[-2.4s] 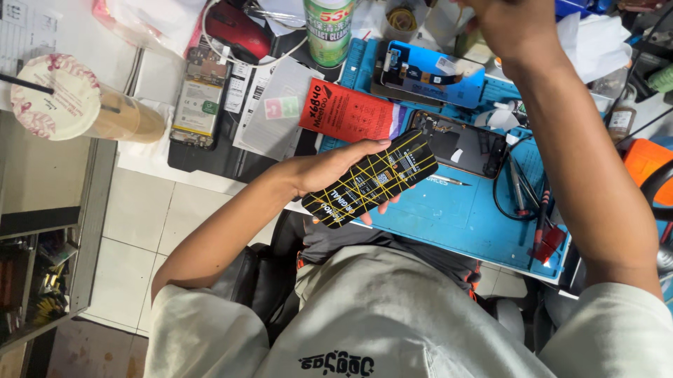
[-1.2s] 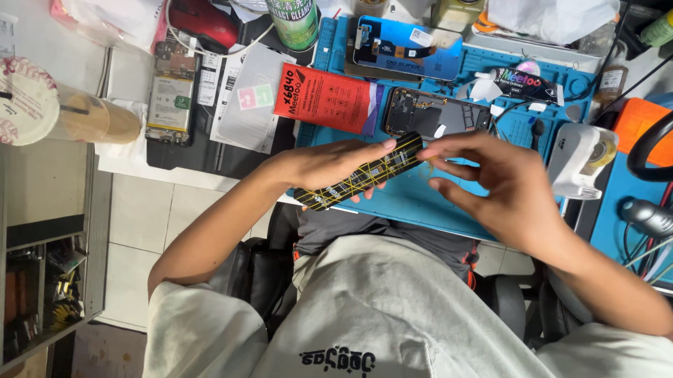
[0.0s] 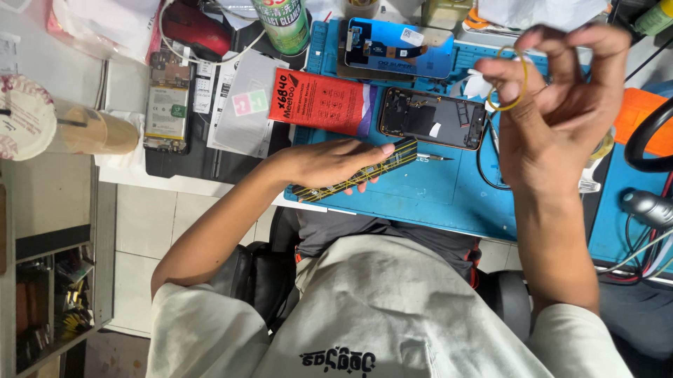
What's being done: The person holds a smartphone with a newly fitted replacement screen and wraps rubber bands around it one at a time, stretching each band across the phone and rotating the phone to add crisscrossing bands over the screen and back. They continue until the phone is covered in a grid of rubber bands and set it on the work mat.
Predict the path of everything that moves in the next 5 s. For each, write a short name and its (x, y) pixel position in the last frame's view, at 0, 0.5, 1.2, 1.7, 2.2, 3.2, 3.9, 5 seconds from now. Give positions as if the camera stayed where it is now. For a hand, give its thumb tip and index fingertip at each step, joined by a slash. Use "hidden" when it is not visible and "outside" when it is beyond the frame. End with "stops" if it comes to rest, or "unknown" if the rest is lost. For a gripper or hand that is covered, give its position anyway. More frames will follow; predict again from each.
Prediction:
black smartphone wrapped in yellow bands: (355, 172) (356, 173) (363, 154) (389, 160) (392, 152) (392, 141) (355, 154) (376, 166)
yellow rubber band: (508, 79) (424, 144) (419, 142) (446, 119) (431, 132) (414, 137) (413, 120) hidden
left hand: (391, 149)/(368, 184) (386, 147)/(368, 184) (357, 122)/(397, 155) (339, 140)/(418, 125) (384, 156)/(400, 147) (381, 148)/(390, 146) (352, 124)/(381, 142) (394, 171)/(395, 160)
right hand: (510, 89)/(566, 50) (417, 168)/(422, 123) (459, 155)/(459, 116) (497, 119)/(513, 64) (409, 155)/(461, 77) (399, 141)/(400, 123) (401, 128)/(409, 99) (409, 177)/(395, 162)

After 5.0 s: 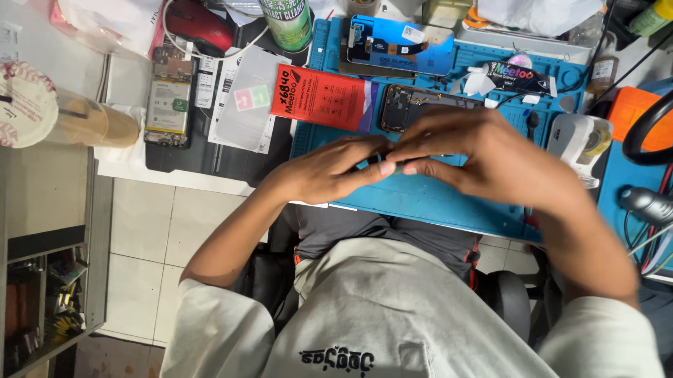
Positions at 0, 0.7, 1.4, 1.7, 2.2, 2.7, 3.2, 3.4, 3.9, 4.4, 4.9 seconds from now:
black smartphone wrapped in yellow bands: (376, 163) (372, 186) (366, 188) (364, 188) (373, 183) (363, 169) (364, 154) (376, 165) (401, 154) (398, 153) (405, 152)
yellow rubber band: hidden hidden hidden hidden hidden hidden (403, 152) (425, 153) (456, 117) (429, 124) hidden
left hand: (394, 168)/(395, 159) (388, 174)/(389, 188) (388, 165)/(394, 188) (389, 163)/(398, 177) (387, 164)/(389, 195) (366, 136)/(392, 169) (345, 116)/(395, 143) (346, 121)/(408, 147) (357, 122)/(411, 122) (389, 133)/(419, 137) (398, 153)/(386, 169)
right hand: (410, 173)/(395, 158) (400, 184)/(385, 169) (434, 185)/(400, 159) (437, 180)/(400, 154) (458, 159)/(416, 152) (414, 168)/(428, 154) (428, 159)/(432, 164) (478, 153)/(486, 143) (518, 122)/(534, 69) (431, 129)/(439, 109) (413, 150)/(414, 135)

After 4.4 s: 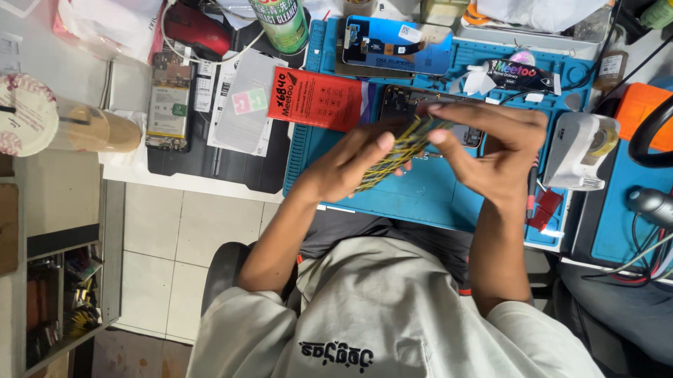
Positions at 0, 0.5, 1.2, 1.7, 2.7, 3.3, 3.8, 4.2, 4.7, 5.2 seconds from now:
black smartphone wrapped in yellow bands: (397, 153) (406, 152) (403, 166) (366, 179) (350, 199) (366, 212) (368, 208) (364, 205) (362, 209) (368, 206)
left hand: (388, 134)/(420, 137) (398, 153)/(388, 169) (400, 164)/(386, 172) (394, 162)/(378, 184) (383, 177)/(395, 183) (404, 196)/(380, 227) (405, 191)/(377, 226) (399, 187)/(376, 217) (403, 190)/(394, 210) (407, 185)/(377, 225)
right hand: (431, 129)/(439, 109) (414, 150)/(414, 135) (420, 175)/(412, 153) (423, 171)/(412, 160) (426, 190)/(410, 178) (427, 187)/(406, 180) (423, 187)/(413, 185) (417, 195)/(407, 187) (437, 198)/(413, 182) (468, 195)/(450, 181)

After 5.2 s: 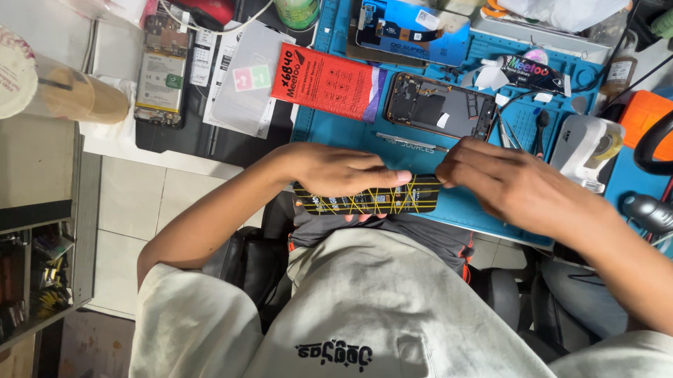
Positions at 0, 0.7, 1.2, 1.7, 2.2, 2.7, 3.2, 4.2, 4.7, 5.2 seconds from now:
black smartphone wrapped in yellow bands: (366, 196) (363, 198) (358, 209) (354, 210) (350, 206) (354, 203) (364, 199) (369, 196) (366, 195) (362, 196)
left hand: (408, 177)/(372, 216) (402, 174)/(376, 219) (394, 188)/(408, 193) (391, 178)/(402, 193) (387, 171)/(395, 191) (392, 175)/(390, 179) (408, 166)/(386, 215) (413, 169)/(389, 212) (405, 166)/(379, 212) (397, 167)/(380, 210)
right hand: (468, 191)/(451, 176) (425, 183)/(416, 172) (438, 194)/(407, 181) (438, 205)/(413, 194) (425, 188)/(407, 178) (452, 186)/(438, 176) (439, 195)/(427, 183) (443, 177)/(439, 163) (418, 171)/(415, 156) (416, 178)/(408, 164)

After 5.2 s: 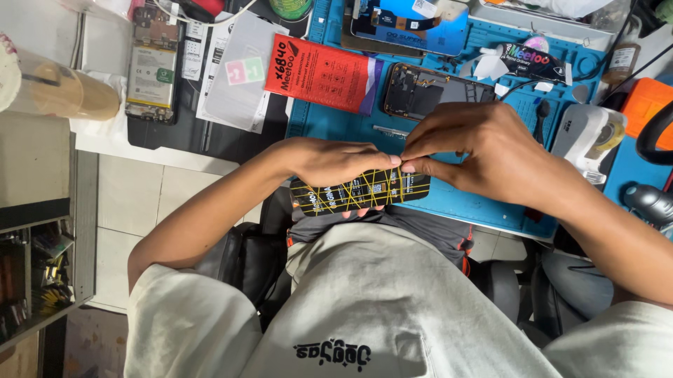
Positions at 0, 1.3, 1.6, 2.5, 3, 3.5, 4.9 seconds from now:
black smartphone wrapped in yellow bands: (361, 190) (364, 178) (370, 166) (412, 150) (397, 163) (362, 173) (361, 167)
yellow rubber band: hidden hidden hidden (482, 115) (439, 143) hidden hidden
left hand: (395, 160)/(379, 204) (391, 144)/(390, 196) (389, 129)/(399, 178) (369, 124)/(427, 127) (396, 161)/(410, 143) (381, 169)/(409, 157) (402, 139)/(387, 184)
right hand: (414, 171)/(406, 157) (436, 163)/(454, 156) (411, 178)/(423, 175) (550, 120)/(597, 58) (434, 153)/(434, 128) (422, 169)/(414, 145) (414, 190)/(423, 133)

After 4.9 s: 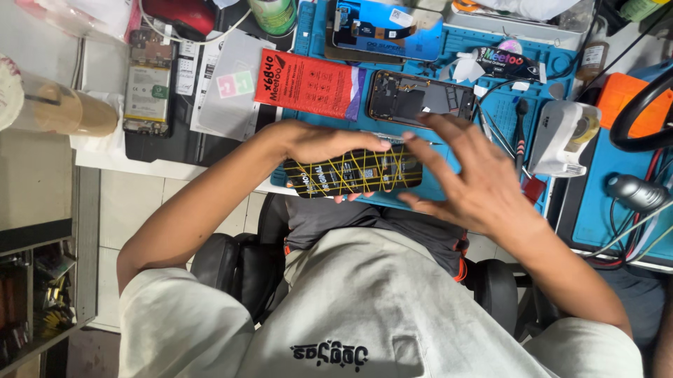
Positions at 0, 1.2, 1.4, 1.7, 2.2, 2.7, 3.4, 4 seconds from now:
black smartphone wrapped in yellow bands: (353, 172) (353, 177) (353, 176) (365, 166) (366, 164) (388, 170) (419, 165) (407, 184)
yellow rubber band: hidden hidden hidden hidden hidden (438, 155) (509, 128) hidden
left hand: (391, 143)/(379, 188) (386, 150)/(377, 192) (387, 149)/(379, 195) (390, 131)/(388, 180) (391, 121)/(395, 169) (370, 122)/(431, 165) (383, 151)/(437, 146) (414, 206)/(395, 160)
right hand: (406, 193)/(409, 136) (401, 199)/(402, 143) (404, 190)/(408, 148) (408, 155)/(419, 146) (402, 162)/(402, 159) (514, 171)/(496, 180) (514, 149)/(523, 90) (424, 204)/(427, 162)

